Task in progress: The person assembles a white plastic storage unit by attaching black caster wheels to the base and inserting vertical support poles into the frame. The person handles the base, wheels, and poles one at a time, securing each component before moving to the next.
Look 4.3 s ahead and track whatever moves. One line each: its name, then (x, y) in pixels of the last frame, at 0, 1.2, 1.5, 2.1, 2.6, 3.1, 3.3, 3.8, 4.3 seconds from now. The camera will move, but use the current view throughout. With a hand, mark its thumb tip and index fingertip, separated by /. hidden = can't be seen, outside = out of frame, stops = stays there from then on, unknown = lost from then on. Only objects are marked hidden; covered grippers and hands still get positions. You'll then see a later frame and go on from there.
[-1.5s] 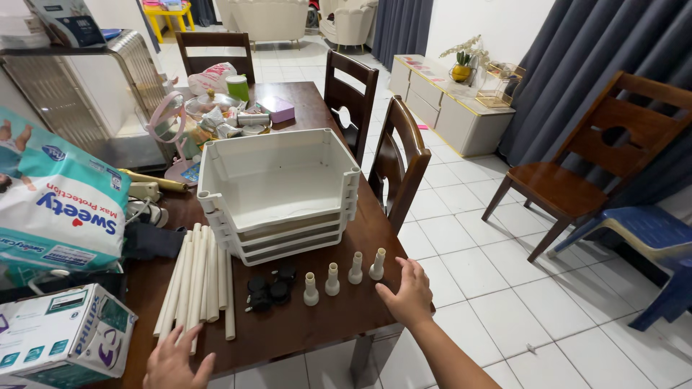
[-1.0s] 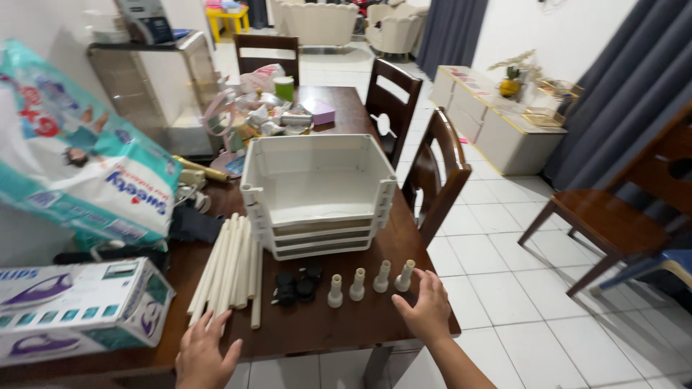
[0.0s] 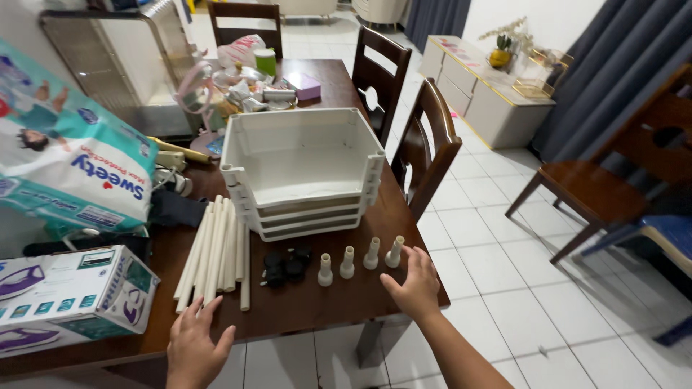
white plastic leg socket: (325, 270) (325, 270) (325, 270) (325, 270) (334, 246) (369, 216) (349, 225) (326, 255) (351, 244)
black caster wheel: (294, 269) (294, 269) (294, 269) (294, 269) (294, 269) (290, 247) (288, 262) (292, 269) (286, 260)
left hand: (232, 328)/(219, 297) (229, 313)/(234, 304) (300, 307)/(296, 271) (268, 279)/(263, 268) (314, 268)/(288, 250) (298, 241)/(293, 231) (280, 247)/(295, 237) (283, 244)/(301, 252) (271, 232)/(298, 239)
right hand: (384, 278)/(405, 247) (365, 265)/(364, 254) (292, 265)/(257, 280) (323, 256)/(313, 239) (340, 245)/(338, 237) (366, 209)/(350, 204) (352, 232)/(346, 220) (329, 265)/(321, 250) (359, 239)/(341, 241)

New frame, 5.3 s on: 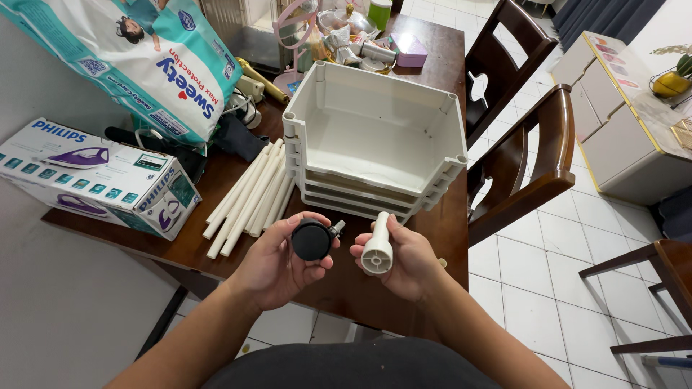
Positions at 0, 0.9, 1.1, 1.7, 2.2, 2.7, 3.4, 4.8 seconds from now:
white plastic leg socket: (377, 246) (380, 248) (384, 266) (375, 270) (370, 281) (363, 299) (364, 317) (368, 332)
black caster wheel: (313, 240) (319, 258) (325, 264) (330, 264) (330, 268) (327, 286) (329, 300) (336, 334)
left hand: (294, 217)/(323, 222) (311, 227)/(331, 246) (320, 232)/(336, 252) (331, 233)/(344, 255) (330, 236)/(349, 238) (325, 234)/(338, 261) (339, 303)/(359, 291) (337, 273)/(345, 311)
right hand: (397, 216)/(370, 229) (407, 236)/(400, 233) (397, 268)/(389, 253) (388, 282)/(378, 261) (377, 294)/(377, 270) (371, 316)/(374, 292) (381, 314)/(381, 327) (373, 359)/(392, 335)

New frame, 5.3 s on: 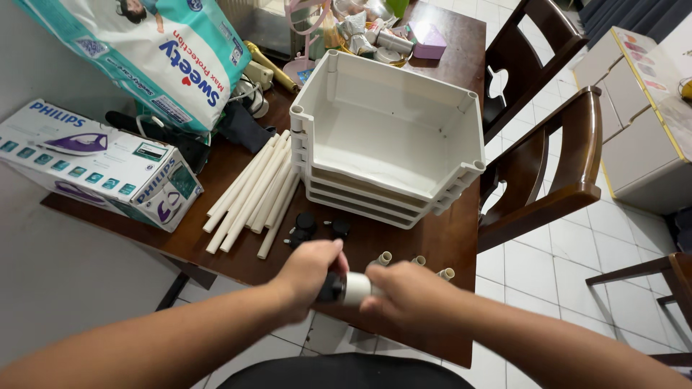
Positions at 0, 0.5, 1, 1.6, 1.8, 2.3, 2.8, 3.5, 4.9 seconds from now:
white plastic leg socket: (360, 289) (422, 226) (431, 245) (435, 254) stops
white plastic leg socket: (383, 259) (383, 259) (383, 259) (383, 259) (371, 267) (393, 250) (367, 273) (358, 293) (380, 299)
black caster wheel: (331, 287) (391, 217) (406, 241) stops
black caster wheel: (339, 229) (339, 229) (339, 229) (339, 229) (343, 220) (332, 240) (327, 258) (320, 264) (344, 279)
left hand: (337, 239)/(345, 266) (296, 238)/(299, 235) (334, 254)/(332, 243) (339, 239)/(342, 210) (350, 235)/(339, 207) (326, 225)/(332, 225) (318, 229)/(327, 241) (338, 261)/(326, 259) (340, 235)/(354, 266)
right hand: (363, 304)/(380, 291) (432, 237)/(428, 231) (435, 259)/(436, 243) (402, 254)/(400, 232) (379, 273)/(371, 261) (412, 251)/(401, 245) (384, 284)/(364, 278) (369, 312)/(372, 279) (381, 310)/(399, 301)

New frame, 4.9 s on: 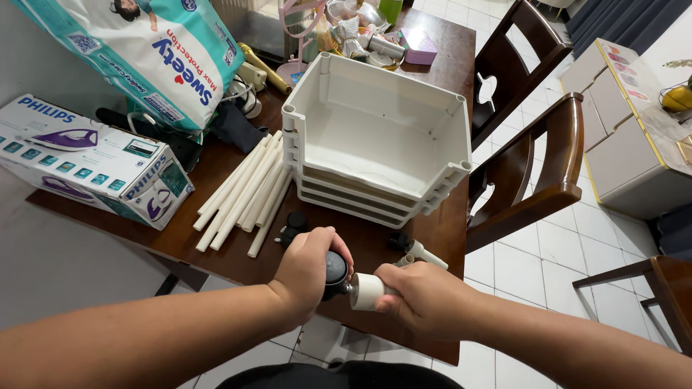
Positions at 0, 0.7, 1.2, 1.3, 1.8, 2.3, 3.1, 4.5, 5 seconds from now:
white plastic leg socket: (370, 292) (400, 237) (439, 239) (431, 241) (441, 245) stops
white plastic leg socket: (399, 265) (399, 265) (399, 265) (399, 265) (399, 265) (387, 261) (349, 227) (379, 213) (376, 220)
black caster wheel: (335, 273) (371, 231) (417, 230) stops
black caster wheel: (289, 236) (289, 236) (289, 236) (289, 236) (289, 236) (291, 233) (295, 228) (338, 201) (333, 223)
left hand: (332, 230)/(345, 261) (351, 204)/(364, 205) (352, 251)/(351, 253) (357, 250)/(355, 256) (341, 243)/(341, 254) (322, 244)/(317, 227) (299, 236)/(301, 220) (349, 220)/(357, 193) (338, 209)/(358, 190)
right hand: (372, 303)/(389, 295) (405, 244)/(406, 245) (440, 249)/(444, 238) (433, 251)/(436, 239) (434, 232)/(432, 222) (395, 253)/(390, 246) (361, 242)/(350, 221) (377, 235)/(377, 219) (375, 244)/(381, 214)

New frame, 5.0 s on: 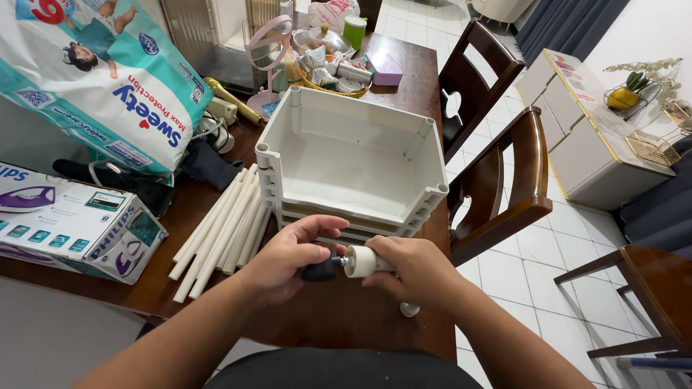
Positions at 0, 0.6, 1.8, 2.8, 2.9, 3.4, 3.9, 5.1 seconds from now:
white plastic leg socket: (364, 261) (361, 277) (367, 271) (383, 277) stops
white plastic leg socket: (410, 308) hidden hidden (413, 278) (397, 280) (386, 265) (332, 255) (354, 275)
black caster wheel: (320, 266) (321, 278) (345, 269) (360, 268) stops
black caster wheel: (284, 255) (284, 255) (284, 255) (288, 256) (288, 261) (305, 253) (297, 239) (317, 247)
left hand: (324, 251)/(342, 229) (327, 231)/(353, 270) (347, 286)/(346, 264) (292, 271)/(292, 242) (288, 271)/(290, 246) (307, 269)/(305, 244) (299, 254)/(293, 230) (331, 255)/(325, 237)
right hand: (365, 284)/(368, 251) (365, 302)/(378, 274) (367, 281)/(374, 263) (421, 281)/(416, 277) (405, 285)/(396, 269) (377, 290)/(373, 269) (343, 279)/(339, 254) (354, 288)/(354, 264)

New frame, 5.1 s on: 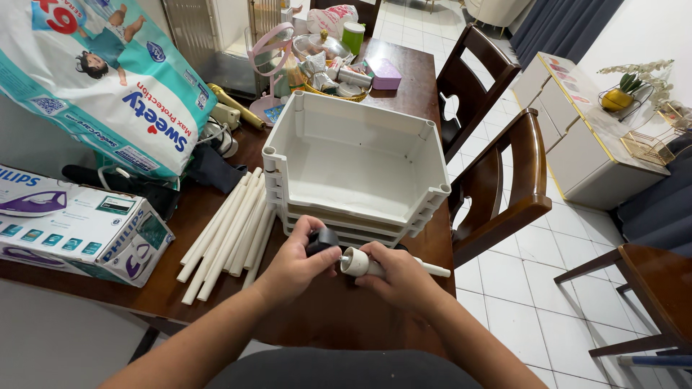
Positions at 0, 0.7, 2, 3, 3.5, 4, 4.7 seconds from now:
white plastic leg socket: (360, 264) (354, 279) (366, 268) (398, 271) (398, 271) (398, 271) hidden
black caster wheel: (322, 243) (316, 269) (341, 281) (355, 283) (361, 283) (361, 283) hidden
stack of white plastic trays: (356, 170) (356, 170) (356, 170) (356, 170) (356, 170) (354, 160) (351, 145)
left hand: (336, 250)/(329, 234) (331, 250)/(341, 249) (334, 230)/(354, 249) (337, 237)/(349, 238) (273, 180)/(265, 162) (300, 196)/(272, 157) (291, 156)/(280, 134)
right hand: (358, 283)/(358, 259) (359, 296)/(359, 266) (365, 303)/(376, 280) (348, 269)/(358, 233) (437, 206)/(435, 182) (414, 207)/(439, 174) (419, 181)/(426, 169)

